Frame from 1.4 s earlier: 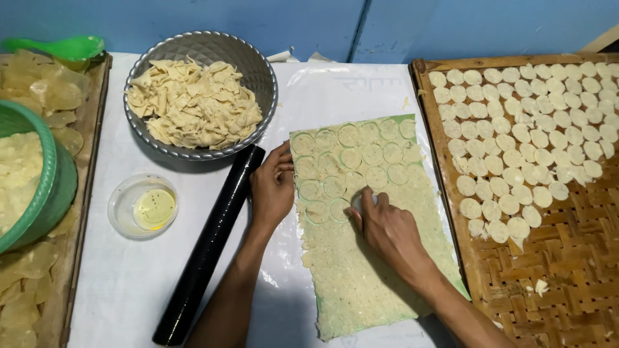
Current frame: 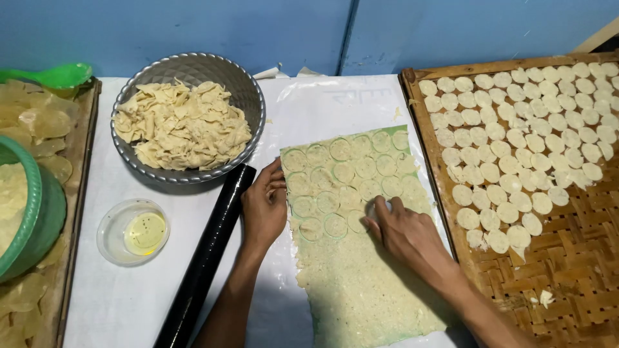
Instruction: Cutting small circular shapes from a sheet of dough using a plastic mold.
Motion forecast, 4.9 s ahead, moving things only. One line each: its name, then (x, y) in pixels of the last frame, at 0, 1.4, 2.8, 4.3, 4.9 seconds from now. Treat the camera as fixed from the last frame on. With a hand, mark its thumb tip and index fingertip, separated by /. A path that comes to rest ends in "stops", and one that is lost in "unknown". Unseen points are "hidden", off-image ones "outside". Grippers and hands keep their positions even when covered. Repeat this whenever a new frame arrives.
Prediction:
small translucent plastic mold: (373, 212) (400, 206) (425, 203) (311, 251) (310, 248)
left hand: (277, 192)/(279, 161) (283, 183)/(280, 158) stops
right hand: (365, 217)/(377, 211) (387, 211)/(404, 208) (413, 209)/(436, 205) (297, 256)/(326, 244) (297, 258)/(317, 239)

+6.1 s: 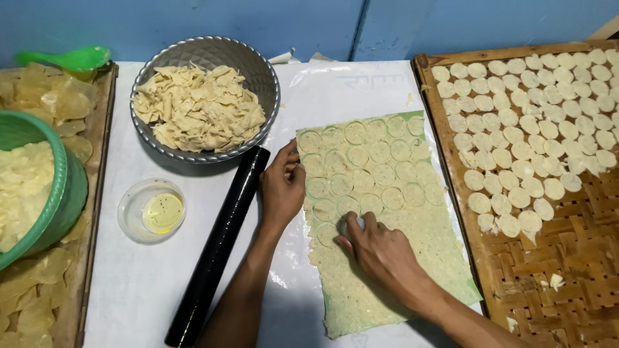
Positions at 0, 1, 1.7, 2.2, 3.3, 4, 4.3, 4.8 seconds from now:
small translucent plastic mold: (347, 226) (376, 227) (370, 223) (405, 222) (400, 217) (424, 217) (406, 208) (396, 203)
dough sheet on green mat: (379, 219) (379, 219) (379, 219) (379, 219) (379, 219) (361, 208) (354, 205) (354, 206)
black rolling pin: (218, 246) (218, 246) (218, 246) (218, 246) (218, 246) (213, 241) (195, 236) (190, 235)
left hand: (297, 166)/(295, 142) (298, 166)/(296, 141) (297, 166)/(295, 141) (298, 165)/(297, 141) (299, 165)/(299, 135) (287, 148)/(288, 142) (279, 146)/(279, 135) (279, 148)/(280, 136)
right hand: (337, 238)/(350, 224) (367, 237)/(379, 221) (363, 233)/(375, 218) (403, 232)/(411, 211) (392, 227)/(397, 210) (421, 223)/(427, 208) (404, 217)/(410, 201) (391, 213)/(399, 200)

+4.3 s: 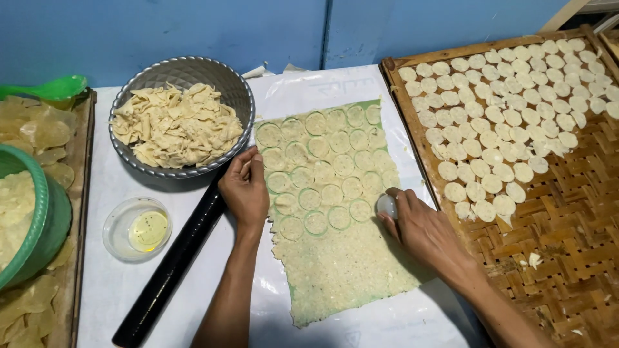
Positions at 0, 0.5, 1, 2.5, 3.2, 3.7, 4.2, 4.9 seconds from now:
small translucent plastic mold: (387, 206) (377, 202) (377, 202) (399, 325) (381, 267) (306, 240) (303, 238) (309, 241)
dough sheet on green mat: (337, 208) (337, 209) (337, 209) (344, 212) (351, 198) stops
left hand: (257, 157)/(257, 147) (258, 159)/(258, 148) (259, 160)/(259, 147) (263, 159)/(267, 149) (270, 167)/(280, 153) (274, 166)/(277, 153) stops
right hand: (385, 215)/(390, 199) (372, 212)/(380, 199) (370, 213)/(379, 198) outside/(396, 305) (372, 276)/(383, 249) (296, 252)/(314, 232) (294, 247)/(312, 226) (299, 254)/(312, 232)

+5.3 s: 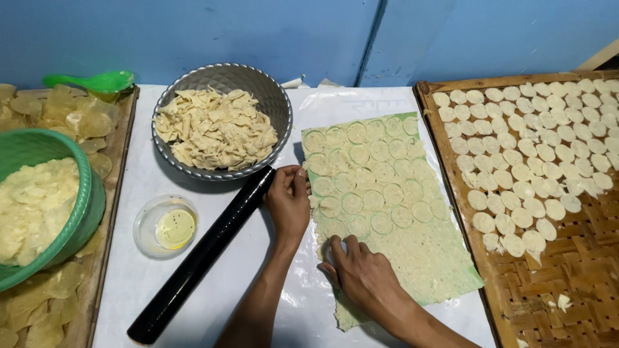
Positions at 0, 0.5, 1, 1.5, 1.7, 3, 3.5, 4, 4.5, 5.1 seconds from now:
small translucent plastic mold: (332, 252) (328, 252) (329, 252) (328, 251) (328, 251) (330, 254) (374, 246) (345, 254) (321, 246) (361, 246)
left hand: (301, 172)/(304, 174) (250, 146)/(248, 141) (229, 143)/(244, 143) (228, 142)/(239, 130) (230, 138)/(229, 132) (306, 179)/(307, 176) (314, 175)/(317, 180) (312, 172)/(313, 168) stops
right hand: (322, 263)/(336, 242) (320, 263)/(334, 243) (321, 263)/(334, 241) (320, 265)/(335, 243) (319, 264)/(335, 243) (319, 266)/(335, 245) (367, 257)/(380, 235) (339, 268)/(348, 240) (313, 256)/(331, 246) (356, 254)/(366, 237)

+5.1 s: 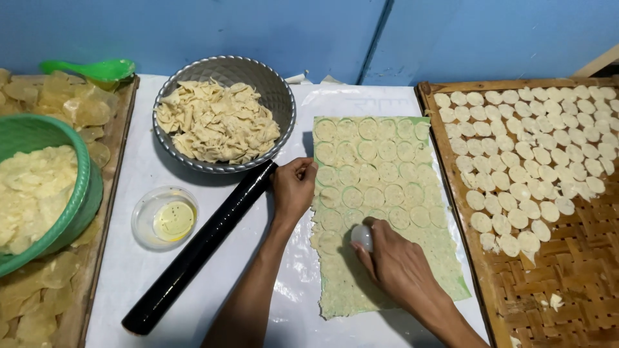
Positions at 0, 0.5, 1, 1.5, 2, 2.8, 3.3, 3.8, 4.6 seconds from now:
small translucent plastic mold: (362, 237) (354, 238) (350, 240) (388, 241) (380, 235) (399, 269) (408, 291) (404, 216) (398, 207)
dough sheet on green mat: (380, 210) (380, 210) (380, 210) (380, 210) (380, 210) (380, 210) (375, 189) stops
left hand: (314, 164)/(316, 164) (315, 163)/(317, 162) (315, 163)/(316, 162) (315, 163)/(317, 161) (315, 163)/(317, 162) (316, 162)/(317, 161) (313, 155)/(315, 148) (306, 159)/(309, 151) (304, 157)/(309, 151)
right hand: (357, 244)/(367, 229) (342, 245)/(360, 237) (342, 250)/(357, 237) (382, 250)/(393, 233) (366, 239)/(387, 233) (394, 279)/(400, 255) (399, 305)/(410, 282) (401, 227)/(408, 209) (392, 216)/(401, 204)

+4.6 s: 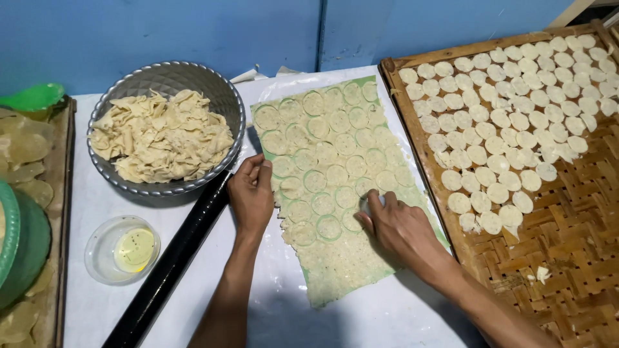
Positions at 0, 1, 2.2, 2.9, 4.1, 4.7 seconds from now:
small translucent plastic mold: (368, 205) (385, 207) (384, 201) (395, 194) (404, 274) (314, 245)
dough sheet on green mat: (339, 187) (326, 188) (326, 187) (326, 187) (336, 179) (339, 173)
left hand: (264, 165)/(269, 157) (251, 159)/(253, 152) (252, 158)/(255, 152) (252, 158)/(255, 152) (256, 162)/(264, 146) (260, 163)/(268, 148)
right hand: (362, 216)/(372, 201) (386, 219)/(388, 198) (379, 213)/(387, 199) (387, 204)/(398, 193) (400, 283)/(405, 250) (310, 256)/(322, 239)

